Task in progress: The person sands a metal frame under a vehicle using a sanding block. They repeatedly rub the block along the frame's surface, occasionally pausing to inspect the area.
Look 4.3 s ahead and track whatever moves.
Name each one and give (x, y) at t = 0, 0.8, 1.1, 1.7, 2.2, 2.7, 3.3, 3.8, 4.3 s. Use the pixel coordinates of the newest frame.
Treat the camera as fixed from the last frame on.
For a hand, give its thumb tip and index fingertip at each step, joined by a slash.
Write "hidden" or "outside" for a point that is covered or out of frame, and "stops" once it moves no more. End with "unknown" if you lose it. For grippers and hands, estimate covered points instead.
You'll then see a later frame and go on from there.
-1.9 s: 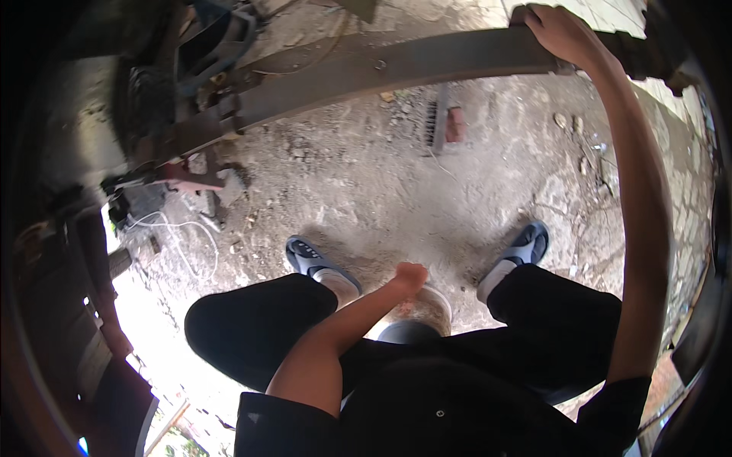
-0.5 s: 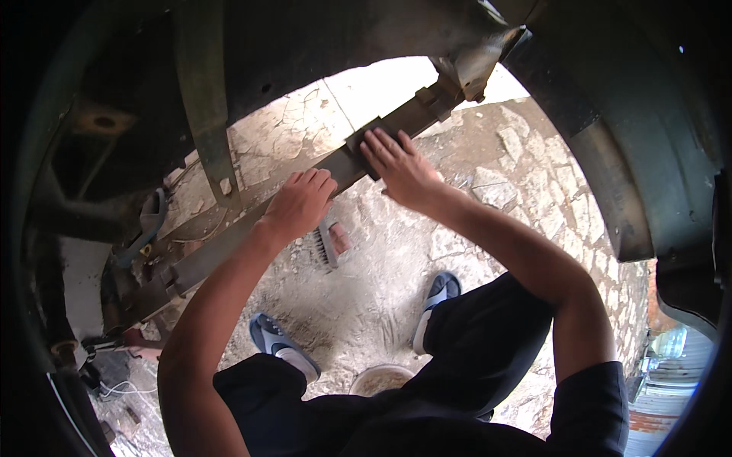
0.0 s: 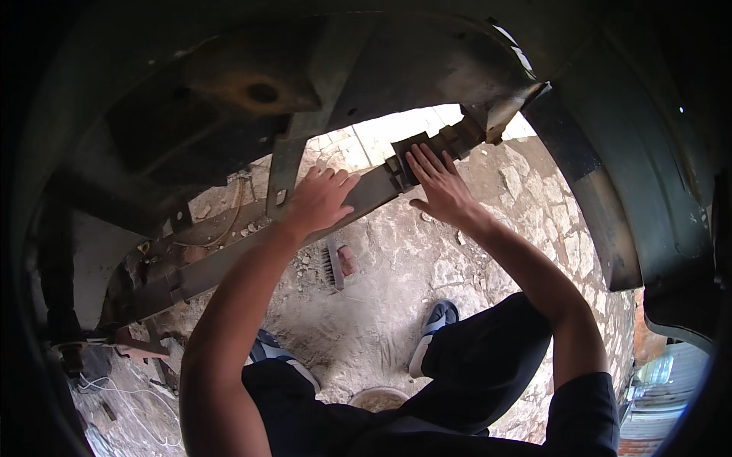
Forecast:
dark sandpaper piece: (416, 157) (401, 156) (403, 164) (402, 164) (396, 178) (399, 180) (398, 175) (397, 171) (394, 184)
left hand: (349, 210)/(356, 178) (359, 224)/(362, 169) (355, 225)/(358, 170) (346, 223)/(351, 170) (335, 236)/(341, 180) (337, 234)/(334, 175) (336, 238)/(336, 181) (338, 233)/(335, 178) (347, 229)/(335, 181)
right hand: (414, 204)/(410, 152) (405, 212)/(395, 159) (408, 217)/(396, 164) (394, 218)/(397, 163) (393, 218)/(389, 166) (396, 224)/(391, 171) unknown

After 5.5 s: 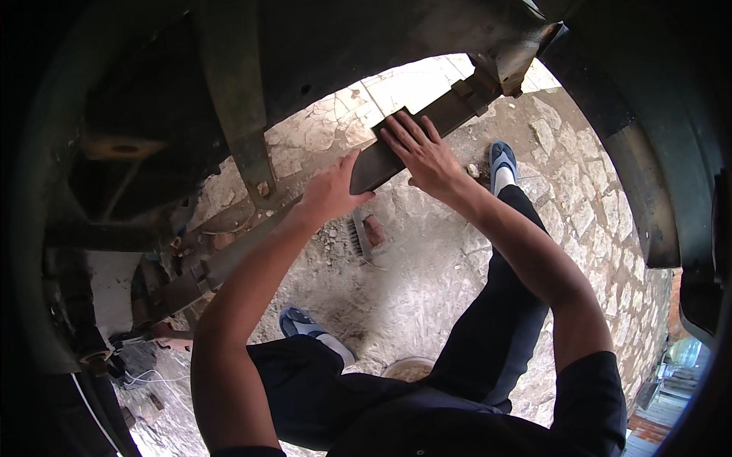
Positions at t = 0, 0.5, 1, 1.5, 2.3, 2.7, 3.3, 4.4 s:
dark sandpaper piece: (396, 130) (401, 130) (413, 122) (409, 126) (425, 123) (417, 127) stops
right hand: (412, 174)/(381, 128) (416, 170)/(392, 114) (419, 166)/(404, 105) (421, 162)/(400, 108) (435, 172)/(417, 110) (422, 182)/(407, 124) (406, 176)/(405, 126) (413, 173)/(409, 124)

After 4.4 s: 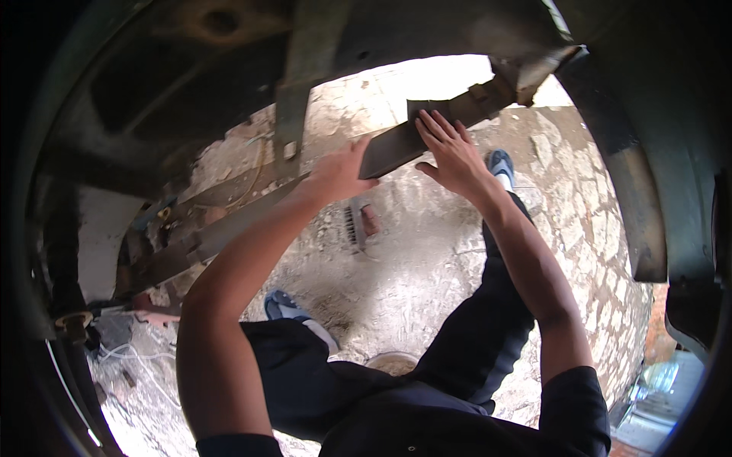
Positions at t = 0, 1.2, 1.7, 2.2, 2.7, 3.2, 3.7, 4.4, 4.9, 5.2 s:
dark sandpaper piece: (429, 119) (425, 136) (421, 128) (418, 127) (419, 122) (426, 122) (430, 122) (437, 122) (437, 118) (445, 128)
right hand: (419, 167)/(422, 119) (417, 185)/(418, 134) (408, 175)/(413, 131) (397, 173)/(406, 121) (396, 168)/(408, 119) (406, 178)/(416, 117) unknown

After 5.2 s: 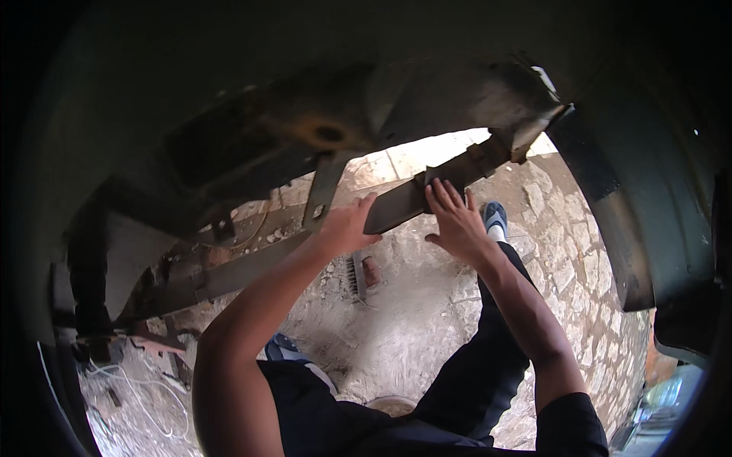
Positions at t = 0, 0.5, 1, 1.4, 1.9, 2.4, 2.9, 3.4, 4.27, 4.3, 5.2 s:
dark sandpaper piece: (444, 186) (440, 182) (430, 176) (433, 176) (450, 173) (459, 171) (456, 168) stops
olive strap with slotted end: (335, 162) (335, 162) (335, 162) (335, 162) (314, 150) (364, 125) (380, 133) (390, 126) (402, 127) (397, 127) (409, 118)
left hand: (379, 238)/(372, 191) (380, 240)/(372, 193) (379, 240)/(372, 192) (368, 234)/(365, 192) (295, 256)/(323, 210) (325, 175)/(310, 206) (380, 154)/(383, 184) (383, 184)/(379, 198) (407, 170)/(404, 184) (409, 167)/(408, 184) (421, 115)/(420, 170)
right hand: (429, 238)/(429, 185) (429, 230)/(429, 183) (420, 216)/(422, 173) (418, 223)/(421, 176) (403, 220)/(411, 174) stops

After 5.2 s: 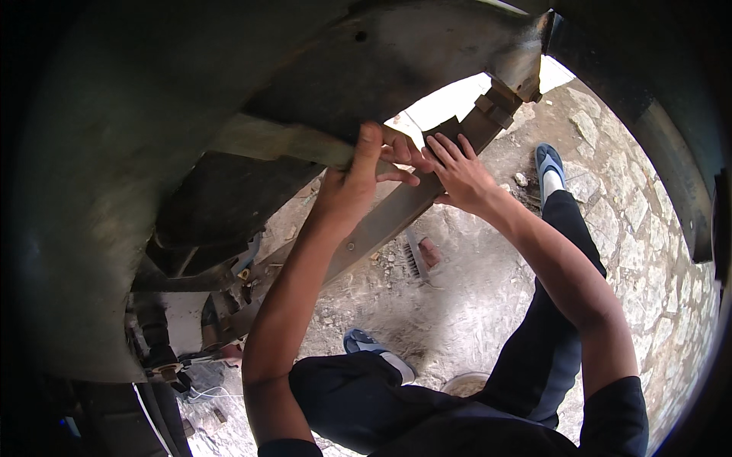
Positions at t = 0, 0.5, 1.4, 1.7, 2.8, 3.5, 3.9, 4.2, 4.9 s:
dark sandpaper piece: (444, 137) (442, 140) (433, 152) stops
olive strap with slotted end: (307, 144) (304, 152) (311, 142) (327, 147) (354, 143) (340, 129) (361, 90) (363, 58) (352, 51)
left hand: (360, 110)/(399, 158) (382, 128)/(398, 163) (387, 123)/(404, 133) (402, 135)/(408, 178) (398, 133)/(415, 145) (364, 168)/(373, 150) (367, 188)/(378, 169) (364, 176)/(340, 113) (352, 148)/(300, 69)
right hand: (436, 198)/(426, 148) (436, 199)/(425, 150) (429, 179)/(421, 132) (397, 162)/(391, 128) (396, 175)/(382, 174) (390, 140)/(379, 150) (407, 105)/(396, 113) (388, 64)/(380, 74) (341, 39)/(333, 53)

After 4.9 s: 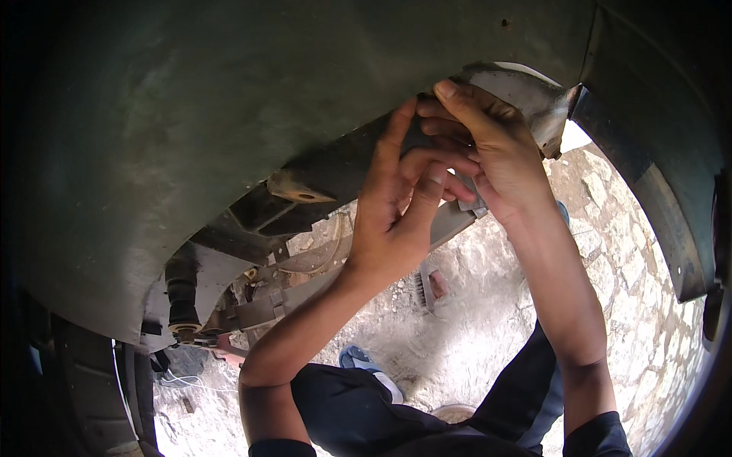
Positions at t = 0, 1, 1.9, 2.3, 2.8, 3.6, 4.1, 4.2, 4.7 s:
olive strap with slotted end: (432, 93) (442, 87) (448, 113) (448, 113) (447, 106) (449, 105) (464, 79) (466, 75) (473, 69)
left hand: (441, 165)/(404, 97) (430, 158)/(423, 100) (460, 185)/(460, 145) (464, 197)/(468, 167) (465, 191)/(464, 151) (460, 193)/(468, 164) (477, 210)/(492, 192) (482, 215)/(495, 201) (492, 229)/(499, 221)
right hand: (443, 85)/(428, 92) (457, 93)/(442, 101) (474, 148)/(485, 142) (474, 149)/(497, 129) (470, 141)/(489, 118) (478, 140)/(494, 124) (466, 99)/(481, 83) (467, 92)/(479, 74) (462, 82)/(473, 65)

